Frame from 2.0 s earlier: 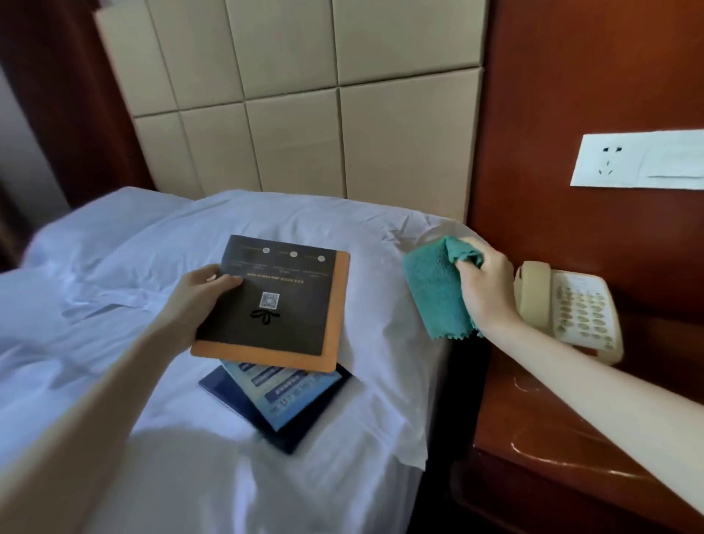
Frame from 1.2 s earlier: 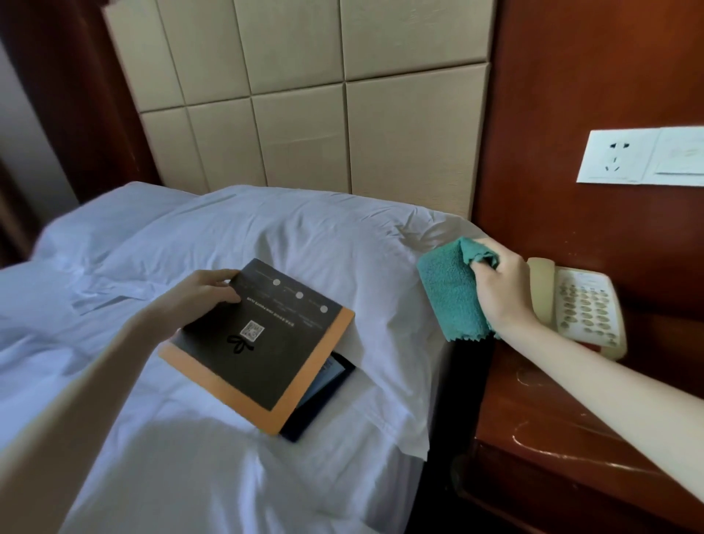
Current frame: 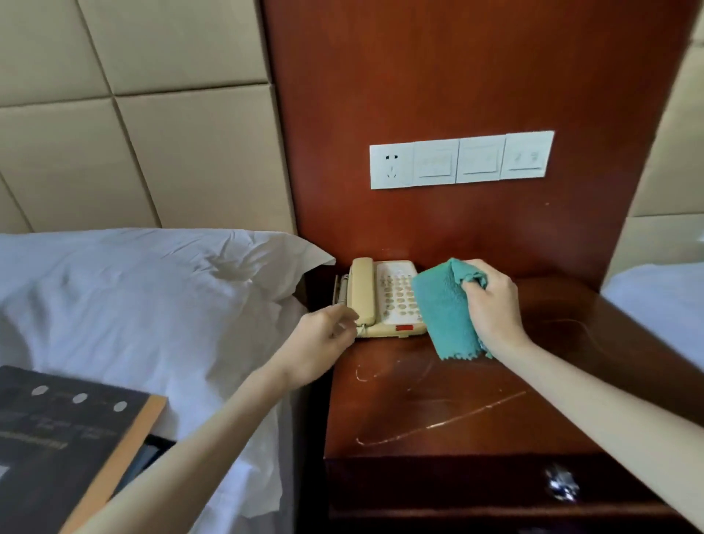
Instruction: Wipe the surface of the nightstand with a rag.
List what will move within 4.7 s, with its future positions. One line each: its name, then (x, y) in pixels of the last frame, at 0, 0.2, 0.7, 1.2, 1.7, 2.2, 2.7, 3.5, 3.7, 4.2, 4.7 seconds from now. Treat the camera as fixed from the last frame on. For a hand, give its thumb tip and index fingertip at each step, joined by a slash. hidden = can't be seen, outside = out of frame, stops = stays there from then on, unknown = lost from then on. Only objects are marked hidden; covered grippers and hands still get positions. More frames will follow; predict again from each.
teal cleaning rag: (447, 309) (496, 315) (606, 331) (660, 380) (692, 382) (671, 401) (657, 376) (621, 355) (594, 355) (602, 354) (554, 351)
left hand: (353, 324)/(359, 314) (408, 337)/(413, 331) (453, 354)/(456, 346) (444, 355)/(449, 347) (455, 392)/(464, 372) (475, 431)/(474, 384) stops
right hand: (467, 278)/(449, 265) (519, 282)/(501, 271) (643, 300)/(623, 286) (651, 394)/(626, 368) (654, 389)/(642, 357) (633, 412)/(612, 375) (626, 383)/(603, 353) (584, 357)/(568, 334) (568, 361)/(553, 336) (570, 357)/(553, 334) (528, 359)/(507, 336)

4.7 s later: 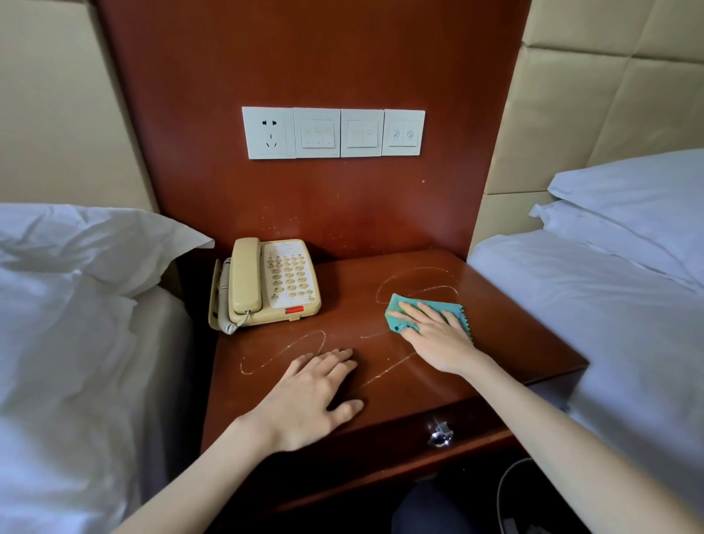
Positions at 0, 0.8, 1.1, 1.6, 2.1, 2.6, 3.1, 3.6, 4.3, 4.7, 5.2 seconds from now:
teal cleaning rag: (428, 315) (399, 333) (388, 322) (348, 357) (338, 333) (312, 335) (274, 347) (271, 411) (350, 394) (322, 403) (389, 368)
left hand: (361, 400)/(359, 355) (361, 398)/(355, 355) (317, 360)/(318, 331) (219, 357)/(216, 342) (208, 379)/(215, 354) (206, 389)/(217, 363) (195, 396)/(221, 365) (199, 393)/(223, 366) (205, 394)/(223, 374) (212, 391)/(216, 369) (220, 386)/(224, 359)
right hand: (408, 325)/(390, 306) (380, 350)/(360, 325) (367, 339)/(350, 316) (342, 385)/(308, 368) (319, 355)/(293, 337) (295, 349)/(271, 341) (257, 369)/(228, 357) (265, 449)/(224, 435) (363, 427)/(312, 420) (321, 444)/(274, 421) (378, 399)/(349, 381)

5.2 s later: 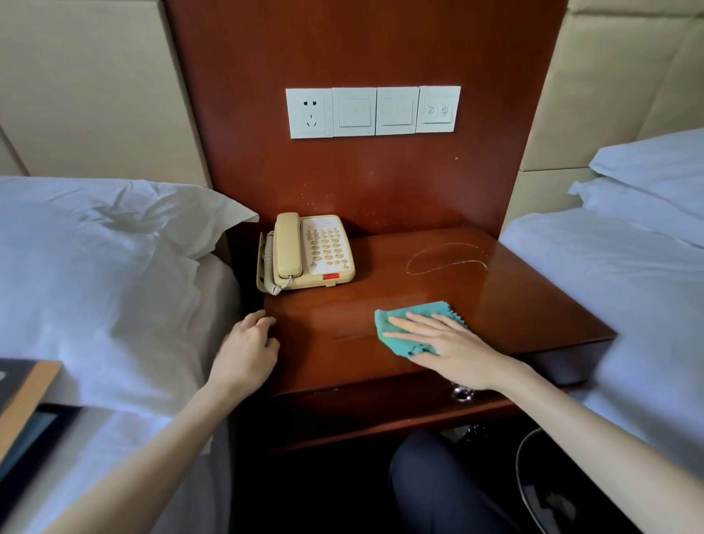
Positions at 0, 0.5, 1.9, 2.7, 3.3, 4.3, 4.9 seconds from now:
teal cleaning rag: (417, 326) (504, 295) (503, 257) (488, 240) (480, 253) (453, 250) (438, 237)
left hand: (269, 336)/(271, 315) (312, 346)/(314, 322) (412, 306)/(408, 285) stops
right hand: (407, 353)/(381, 335) (485, 306)/(475, 283) (481, 262)/(477, 247) (466, 243)/(467, 229) (461, 260)/(454, 245) (438, 259)/(428, 244) (420, 241)/(417, 231)

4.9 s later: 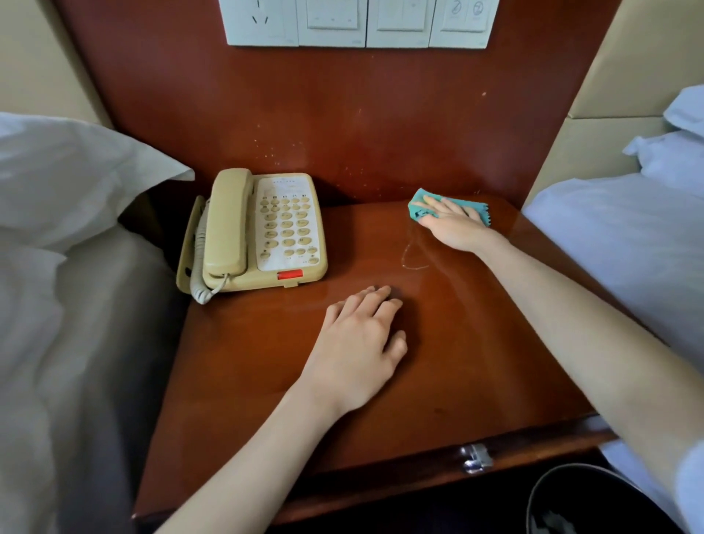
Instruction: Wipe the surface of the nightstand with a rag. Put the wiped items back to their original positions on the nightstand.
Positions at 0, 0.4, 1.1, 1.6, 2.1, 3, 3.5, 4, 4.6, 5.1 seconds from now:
teal cleaning rag: (447, 209) (434, 213) (411, 250) (365, 209) (366, 233) (406, 378) (641, 353) (689, 462) (524, 496) outside
left hand: (405, 327)/(403, 293) (402, 325)/(402, 293) (319, 321)/(335, 296) (312, 337)/(333, 312) (307, 337)/(330, 321) (309, 398)/(333, 366) (312, 409)/(336, 379) (312, 411)/(333, 381) (310, 411)/(336, 386) (309, 412)/(335, 390)
right hand: (423, 216)/(418, 200) (412, 222)/(404, 203) (394, 269)/(381, 241) (345, 222)/(334, 207) (341, 252)/(325, 227) (384, 419)/(340, 385) (616, 371)/(597, 328) (699, 466)/(683, 420) (490, 523)/(489, 482) (512, 511)/(504, 483)

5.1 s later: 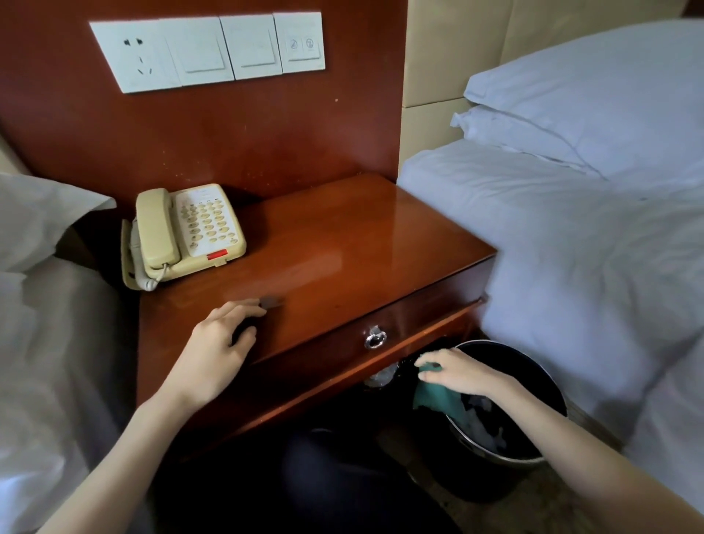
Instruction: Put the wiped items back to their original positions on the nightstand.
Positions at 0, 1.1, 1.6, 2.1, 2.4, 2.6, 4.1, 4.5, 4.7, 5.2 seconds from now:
black and orange booklet: hidden hidden hidden hidden hidden hidden (274, 140) (290, 146) (303, 149) (352, 171)
left hand: (250, 330)/(265, 312) (31, 276)/(59, 259) outside outside unknown
right hand: (418, 376)/(415, 365) (186, 241)/(175, 239) outside outside outside outside (331, 111)/(317, 144) (345, 163)/(335, 121) (358, 169)/(353, 124) (394, 181)/(383, 161)

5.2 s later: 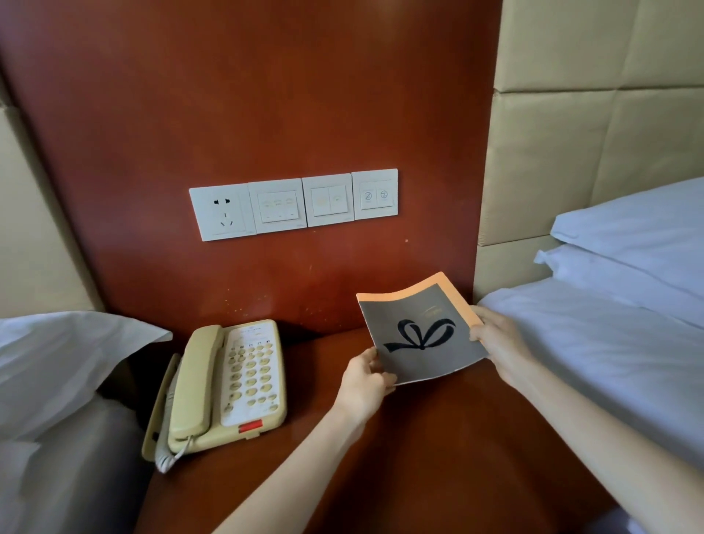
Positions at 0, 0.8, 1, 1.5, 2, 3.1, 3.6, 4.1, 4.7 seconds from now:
black and orange booklet: (421, 330) (433, 343) (431, 346) (433, 344) (403, 356) stops
left hand: (389, 380)/(385, 345) (408, 380)/(403, 355) (403, 377)/(400, 355) (391, 372)/(393, 360) (322, 362)/(339, 363) outside unknown
right hand: (474, 341)/(458, 313) (482, 348)/(472, 337) (485, 347)/(473, 329) (477, 335)/(469, 318) (423, 326)/(410, 325) outside outside outside outside

